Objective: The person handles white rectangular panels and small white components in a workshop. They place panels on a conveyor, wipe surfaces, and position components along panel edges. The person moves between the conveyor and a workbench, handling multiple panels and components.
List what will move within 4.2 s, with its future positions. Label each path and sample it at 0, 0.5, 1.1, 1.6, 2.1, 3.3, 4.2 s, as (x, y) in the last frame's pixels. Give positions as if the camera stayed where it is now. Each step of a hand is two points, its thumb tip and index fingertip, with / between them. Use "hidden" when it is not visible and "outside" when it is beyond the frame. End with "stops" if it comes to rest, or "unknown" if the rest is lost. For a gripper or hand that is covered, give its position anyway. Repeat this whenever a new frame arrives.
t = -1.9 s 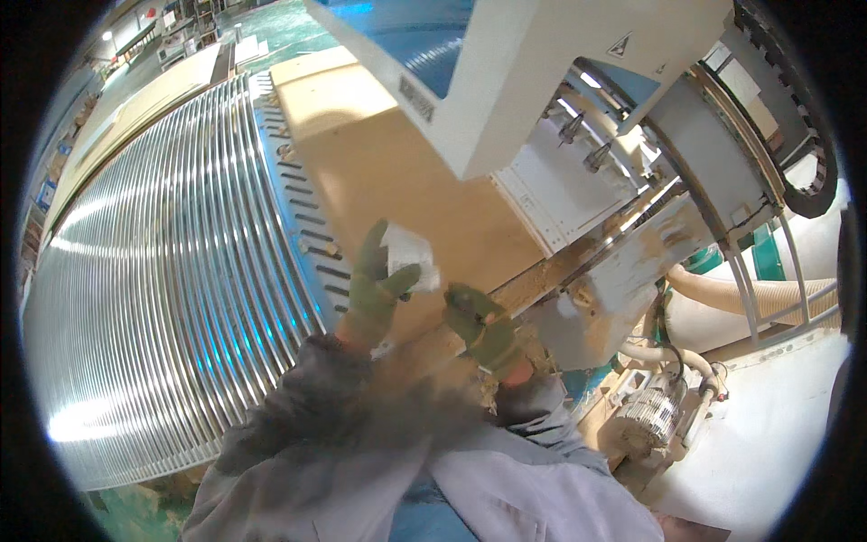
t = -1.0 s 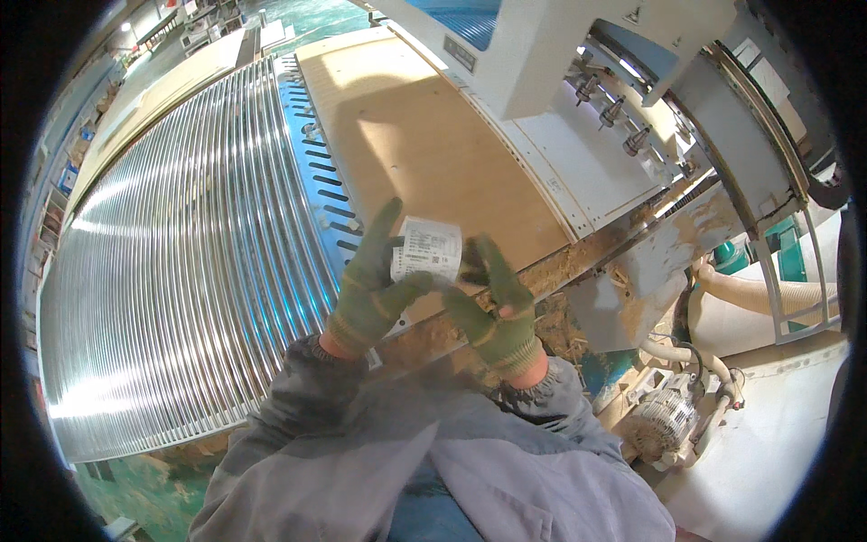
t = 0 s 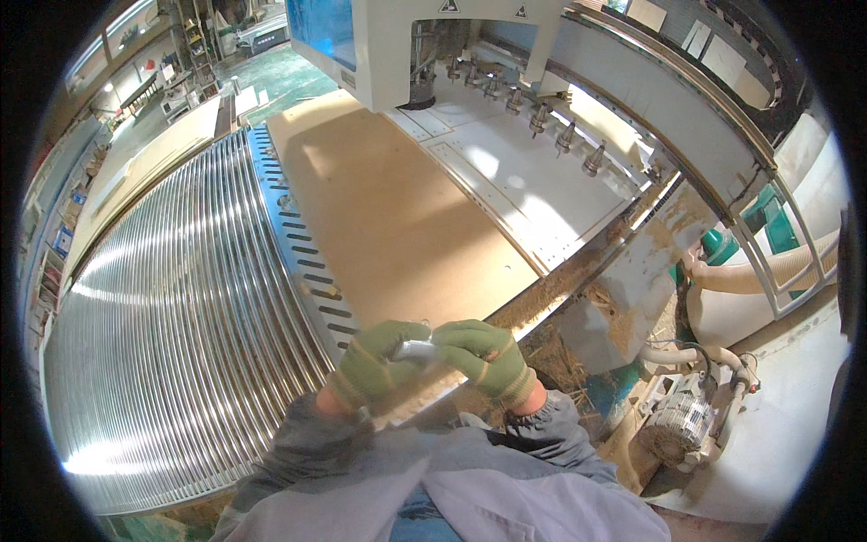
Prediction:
strip of white printed labels: (413, 351) (396, 279) (374, 270) (377, 269) (391, 308) (399, 380) (385, 387)
small white sticker label: (421, 350) (463, 268) hidden hidden hidden hidden hidden
left hand: (426, 367)/(430, 336) (399, 288)/(382, 256) (378, 276)/(365, 263) (381, 270)/(370, 262) (394, 312)/(365, 271) (408, 426)/(382, 328) (383, 414)/(352, 323)
right hand: (446, 357)/(439, 347) (476, 272)/(473, 265) (430, 124)/(434, 125) (424, 157)/(433, 149) (460, 416)/(454, 396) (414, 414)/(415, 370) (419, 419)/(429, 371)

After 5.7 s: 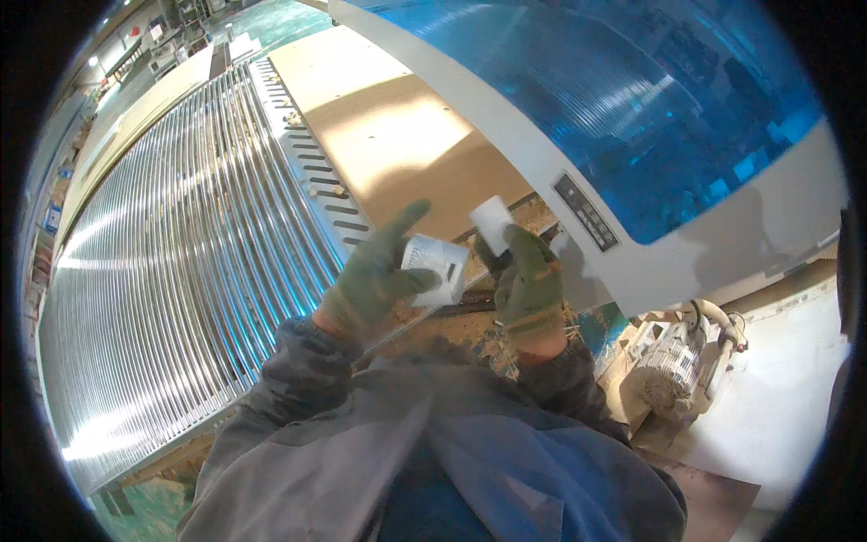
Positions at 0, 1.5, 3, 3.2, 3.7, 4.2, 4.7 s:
strip of white printed labels: (433, 270) (397, 286) (355, 253) (356, 252) (345, 254) (335, 258) (347, 251)
small white sticker label: (492, 224) (480, 307) (461, 314) (462, 308) (504, 253) (573, 175) (544, 256)
left hand: (437, 282)/(426, 207) (384, 275)/(390, 236) (343, 246)/(338, 232) (342, 245)/(336, 230) (334, 249)/(327, 233) (321, 257)/(314, 244) (334, 250)/(327, 237)
right hand: (499, 264)/(499, 231) (495, 307)/(480, 296) (480, 325)/(469, 315) (472, 322)/(464, 310) (511, 268)/(509, 258) (578, 187)/(577, 186) (551, 266)/(550, 260)

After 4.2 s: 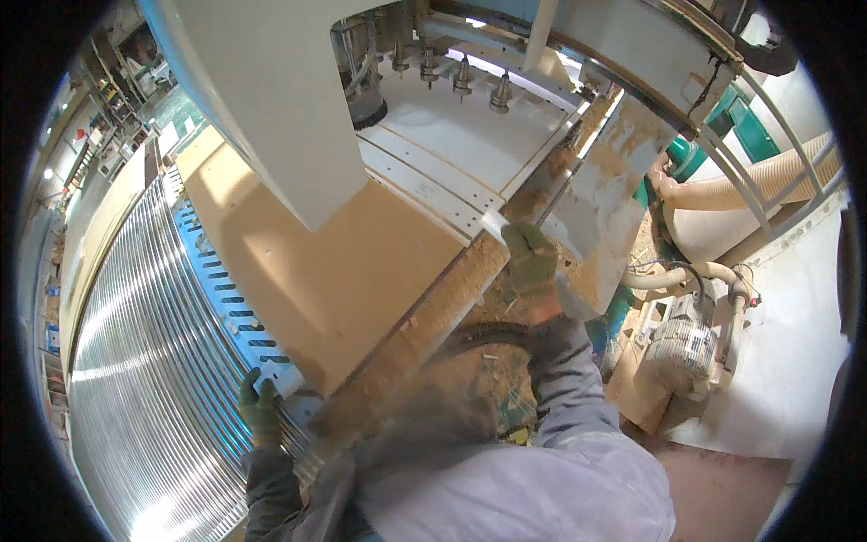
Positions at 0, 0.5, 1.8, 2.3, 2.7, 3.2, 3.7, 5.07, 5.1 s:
strip of white printed labels: (280, 379) (287, 372) (316, 333) (320, 335) (320, 337) (323, 333) (331, 323) (313, 325) (313, 323)
small white sticker label: (494, 225) (470, 354) (476, 186) (431, 167) (431, 164) (436, 167) (436, 167) (445, 175) (445, 174)
narrow white drilled panel: (415, 186) (415, 186) (415, 186) (415, 186) (415, 186) (415, 186) (381, 164) (343, 248) (343, 248)
narrow white drilled panel: (428, 165) (428, 165) (428, 165) (428, 165) (428, 165) (428, 165) (428, 165) (409, 155) (409, 154)
left hand: (266, 384)/(258, 371) (273, 377)/(265, 363) (303, 340)/(291, 330) (309, 342)/(297, 336) (310, 343)/(298, 338) (310, 340)/(300, 329) (322, 332)/(311, 322) (301, 332)/(289, 325) (301, 332)/(288, 325)
right hand: (507, 234)/(507, 230) (487, 353)/(487, 342) (490, 194)/(490, 185) (447, 171)/(440, 167) (441, 190)/(448, 180) (485, 218)/(497, 216) (481, 230)/(489, 241) (495, 207)/(497, 217) (497, 206)/(496, 214)

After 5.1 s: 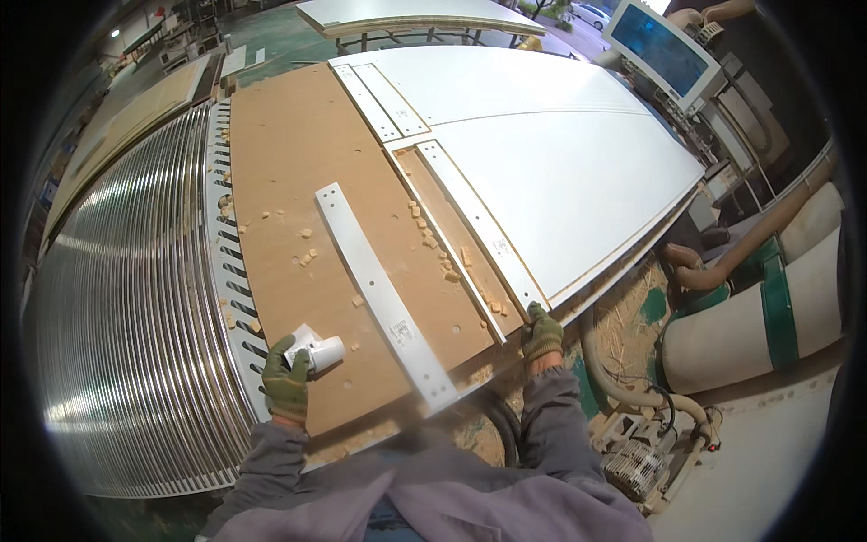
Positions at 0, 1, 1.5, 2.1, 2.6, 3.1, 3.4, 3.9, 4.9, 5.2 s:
strip of white printed labels: (316, 350) (307, 344) (230, 447) outside outside hidden hidden hidden hidden hidden
small white sticker label: (500, 248) (463, 311) (429, 304) hidden hidden hidden hidden hidden hidden hidden
narrow white drilled panel: (374, 286) (379, 287) (398, 263) (162, 290) (82, 450) hidden hidden hidden hidden hidden
narrow white drilled panel: (477, 217) (439, 262) (393, 259) (145, 309) hidden hidden hidden hidden hidden hidden
left hand: (301, 354)/(290, 340) (287, 343)/(282, 332) (216, 456)/(207, 439) outside outside unknown
right hand: (534, 300)/(530, 307) (455, 391)/(466, 369) (432, 371)/(460, 330) (193, 444)/(183, 425) unknown

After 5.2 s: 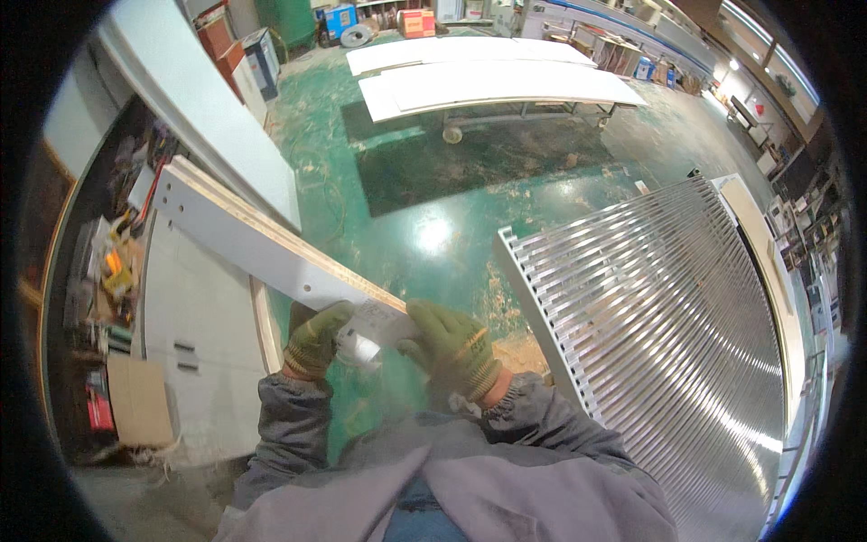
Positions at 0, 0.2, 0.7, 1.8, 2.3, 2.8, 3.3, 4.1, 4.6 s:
strip of white printed labels: (358, 346) (354, 258) (374, 175) (553, 93) (565, 90) (547, 84) (546, 93) stops
small white sticker label: (379, 322) (369, 227) (399, 152) (582, 124) (604, 108) (572, 65) (545, 65) (588, 77) (584, 76)
narrow white drilled panel: (289, 248) (300, 178) (346, 108) hidden hidden hidden hidden hidden hidden
narrow white drilled panel: (278, 264) (291, 190) (348, 122) (555, 99) (578, 99) (552, 64) (530, 67) (574, 80) (572, 80)
left hand: (343, 312)/(342, 285) (340, 220)/(338, 207) (376, 154)/(376, 147) (548, 89)/(558, 97) (567, 88)/(563, 89) (550, 82)/(539, 82) (547, 91)/(539, 92) stops
right hand: (401, 353)/(409, 296) (395, 282)/(402, 215) (423, 185)/(426, 150) (576, 126)/(584, 121) (605, 113)/(606, 106) (578, 70)/(573, 63) (551, 68)/(546, 63) (595, 76)/(592, 74) (589, 73)/(586, 72)

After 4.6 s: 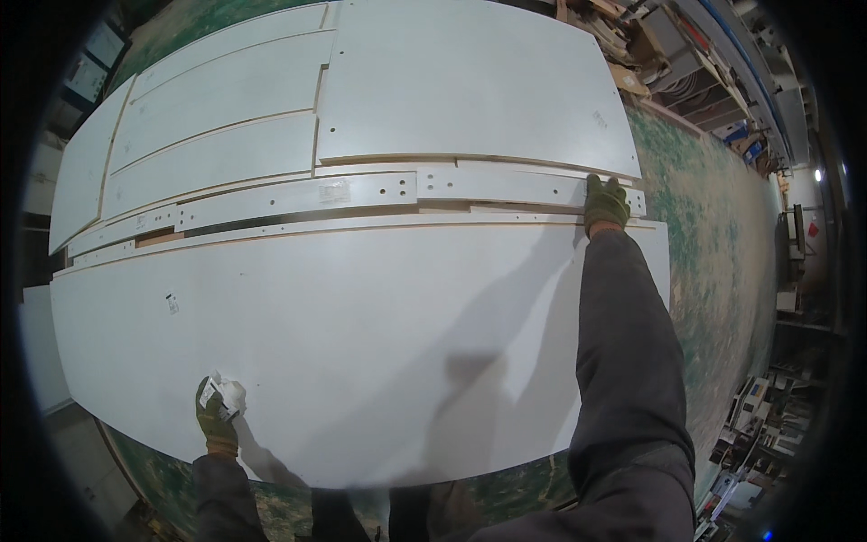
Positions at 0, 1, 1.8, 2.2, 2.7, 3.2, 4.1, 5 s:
strip of white printed labels: (224, 396) (361, 453) outside outside outside outside outside outside
left hand: (215, 395)/(212, 375) (348, 474)/(351, 421) outside outside outside outside outside outside
right hand: (593, 192)/(592, 176) outside/(447, 537) outside outside outside outside outside outside

